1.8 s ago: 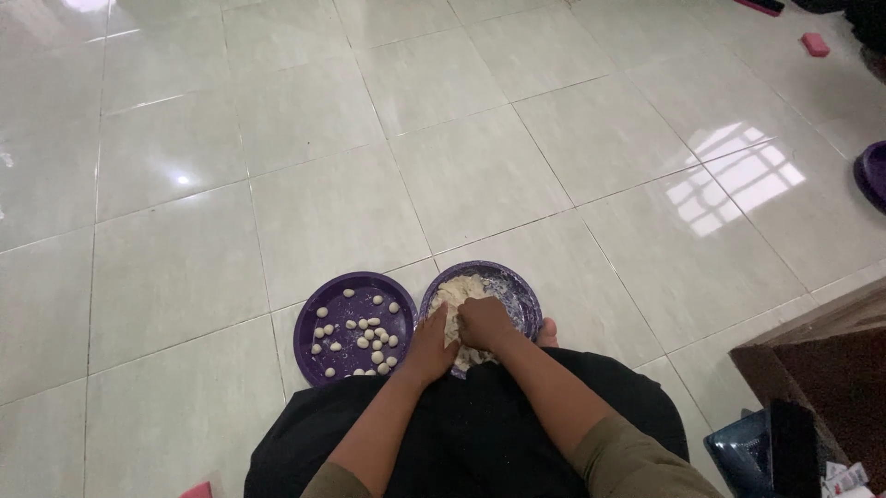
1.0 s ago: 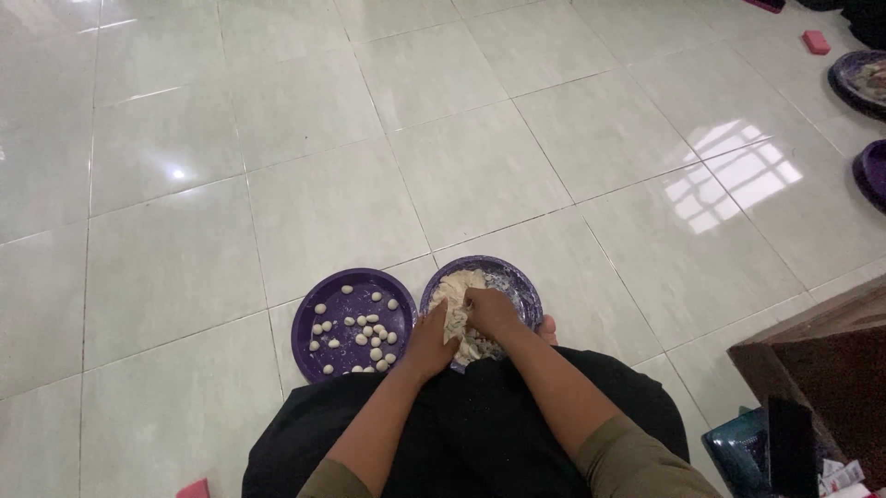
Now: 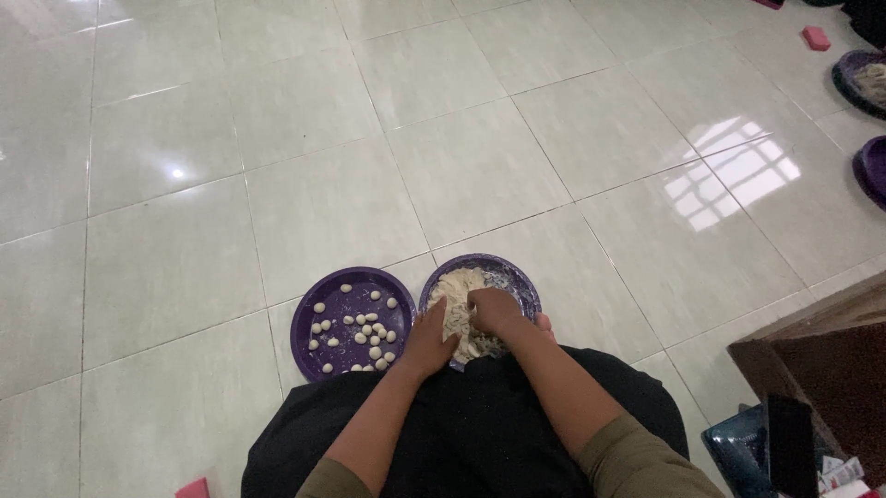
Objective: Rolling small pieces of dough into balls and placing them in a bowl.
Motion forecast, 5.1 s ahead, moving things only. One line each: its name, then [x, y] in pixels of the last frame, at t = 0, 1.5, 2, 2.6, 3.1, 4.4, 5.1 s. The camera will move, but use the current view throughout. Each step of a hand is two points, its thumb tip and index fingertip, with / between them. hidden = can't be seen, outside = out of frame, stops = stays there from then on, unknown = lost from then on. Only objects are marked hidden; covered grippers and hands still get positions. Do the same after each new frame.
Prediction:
left hand: [458, 333]/[444, 296] [442, 307]/[440, 308] [443, 306]/[442, 310] [432, 298]/[444, 299] [440, 302]/[446, 304] stops
right hand: [476, 318]/[472, 309] [448, 311]/[447, 303] [446, 309]/[450, 303] [441, 301]/[439, 291] [444, 308]/[442, 299] [441, 302]/[441, 300] [447, 308]/[443, 303]

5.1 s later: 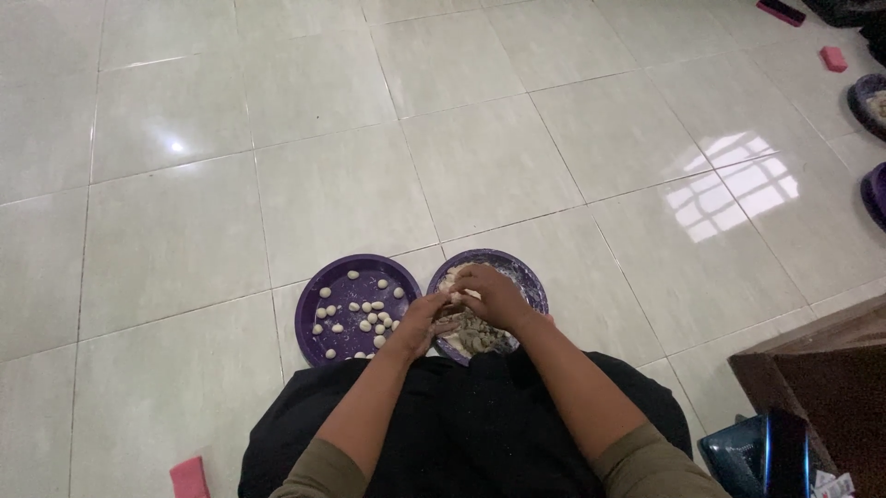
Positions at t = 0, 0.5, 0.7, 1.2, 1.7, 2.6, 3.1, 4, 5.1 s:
left hand: [449, 293]/[455, 296] [453, 294]/[459, 301] [453, 290]/[460, 299] [451, 291]/[450, 292] [451, 290]/[452, 292] [456, 300]/[456, 302] [459, 295]/[460, 296] [464, 311]/[462, 314] [466, 304]/[463, 302]
right hand: [456, 298]/[453, 293] [457, 310]/[455, 297] [456, 303]/[462, 301] [460, 295]/[455, 285] [456, 300]/[453, 279] [464, 305]/[465, 299] [467, 298]/[470, 294] [468, 286]/[482, 291] [463, 306]/[476, 298]

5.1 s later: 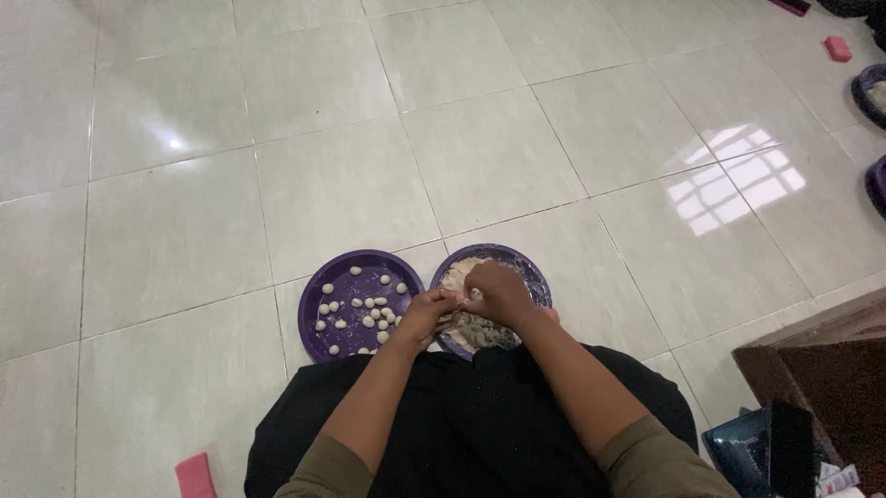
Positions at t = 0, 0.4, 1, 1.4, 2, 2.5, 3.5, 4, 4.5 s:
small piece of dough: [461, 297] [454, 293] [451, 290] [454, 290] [450, 288] [455, 290] [459, 312] [462, 326] hidden
left hand: [463, 300]/[460, 298] [455, 291]/[447, 289] [454, 292]/[449, 282] [457, 295]/[452, 280] [455, 290]/[450, 275] [460, 297]/[451, 276] [412, 275]/[428, 268] [417, 300]/[432, 273] [523, 295]/[500, 263]
right hand: [461, 302]/[473, 294] [456, 300]/[461, 289] [459, 299]/[459, 288] [462, 301]/[468, 296] [459, 301]/[461, 294] [461, 300]/[460, 293] [426, 343]/[429, 324] [469, 338]/[454, 324] [588, 303]/[572, 244]

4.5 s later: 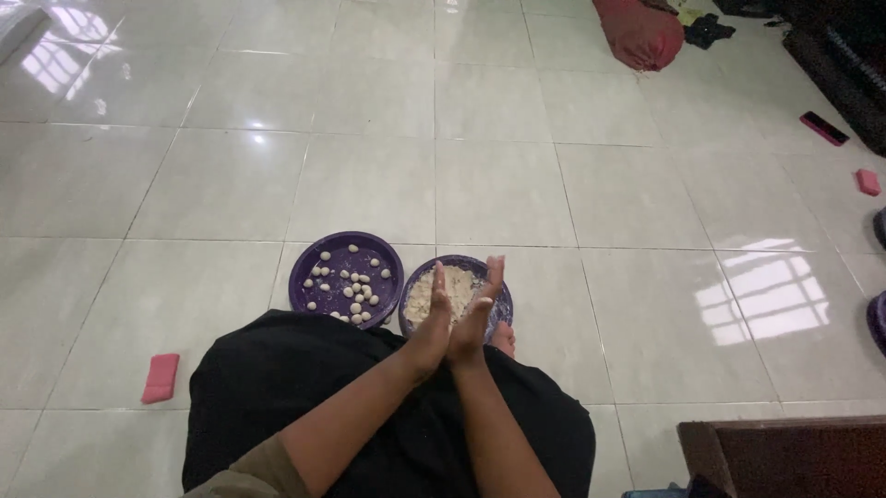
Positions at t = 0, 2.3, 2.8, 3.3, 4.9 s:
left hand: [439, 285]/[437, 259] [415, 282]/[404, 263] [430, 295]/[433, 247] [459, 302]/[443, 250] [458, 318]/[456, 277]
right hand: [486, 303]/[500, 257] [478, 351]/[480, 273] [479, 317]/[488, 260] [483, 324]/[498, 261] [487, 312]/[518, 248]

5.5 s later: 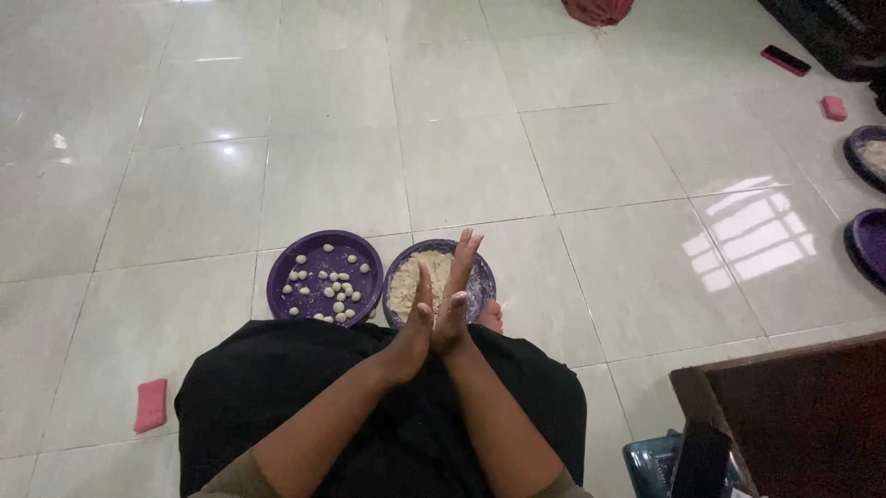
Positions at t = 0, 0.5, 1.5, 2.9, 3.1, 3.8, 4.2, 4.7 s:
left hand: [424, 303]/[424, 262] [406, 298]/[404, 266] [398, 272]/[383, 254] [406, 313]/[404, 277] [390, 276]/[391, 240] [427, 299]/[427, 272] [413, 317]/[403, 269] [420, 319]/[407, 276]
right hand: [441, 298]/[478, 236] [434, 283]/[456, 238] [437, 325]/[440, 258] [443, 304]/[454, 248] [446, 313]/[445, 252] [443, 290]/[453, 239] [451, 306]/[456, 249] [443, 291]/[458, 239]

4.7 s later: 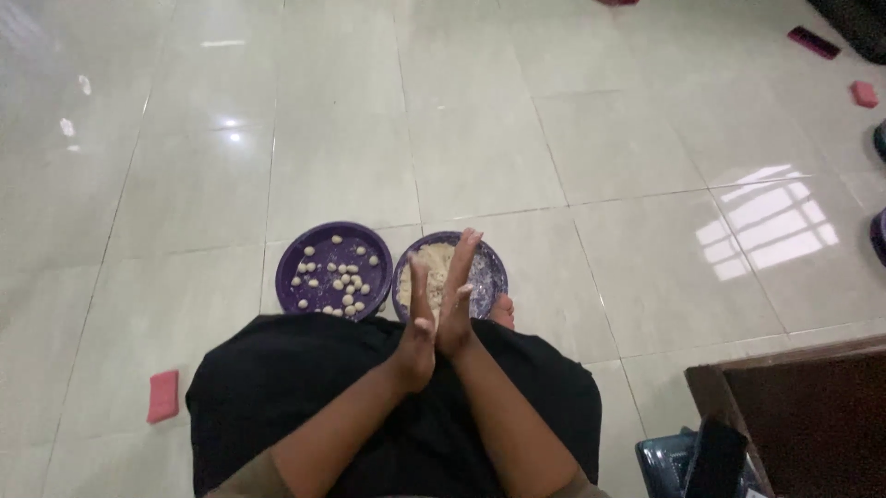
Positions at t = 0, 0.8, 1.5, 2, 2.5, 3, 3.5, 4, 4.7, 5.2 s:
left hand: [433, 314]/[418, 268] [418, 292]/[425, 262] [375, 328]/[372, 333] [339, 295]/[331, 282] stops
right hand: [457, 285]/[471, 231] [467, 295]/[488, 247] [394, 291]/[416, 249] [349, 283]/[361, 264] [350, 287]/[359, 273] [342, 289]/[350, 273] [355, 289]/[364, 273] [356, 288]/[367, 272] [357, 288]/[373, 273] [364, 290]/[376, 274]

